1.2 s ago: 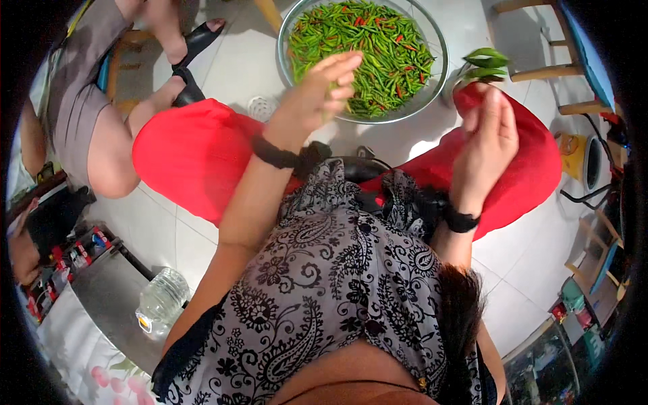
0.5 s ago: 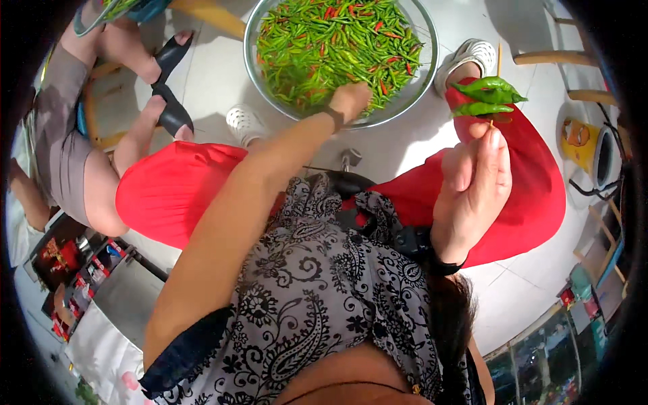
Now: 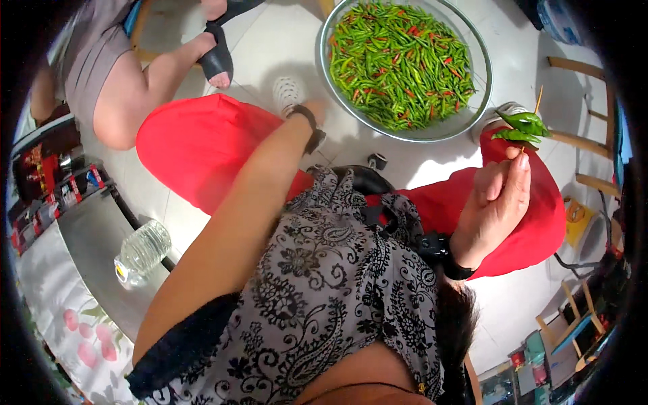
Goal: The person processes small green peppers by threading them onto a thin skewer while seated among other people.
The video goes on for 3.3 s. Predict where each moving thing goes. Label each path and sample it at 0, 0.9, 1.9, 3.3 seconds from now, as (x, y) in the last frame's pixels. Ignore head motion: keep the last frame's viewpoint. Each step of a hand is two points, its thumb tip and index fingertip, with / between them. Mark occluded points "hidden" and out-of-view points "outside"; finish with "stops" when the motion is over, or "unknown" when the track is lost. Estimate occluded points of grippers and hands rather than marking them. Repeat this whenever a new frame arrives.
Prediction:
thin skewer with green peppers: (523, 129) (525, 91) (512, 135) (545, 108)
left hand: (322, 111)/(324, 108) (336, 125)/(326, 124) (465, 110)/(461, 109) (475, 116)/(470, 105)
right hand: (522, 161)/(507, 147) (541, 123)/(523, 124) (540, 158)/(529, 151) (561, 133)/(548, 132)

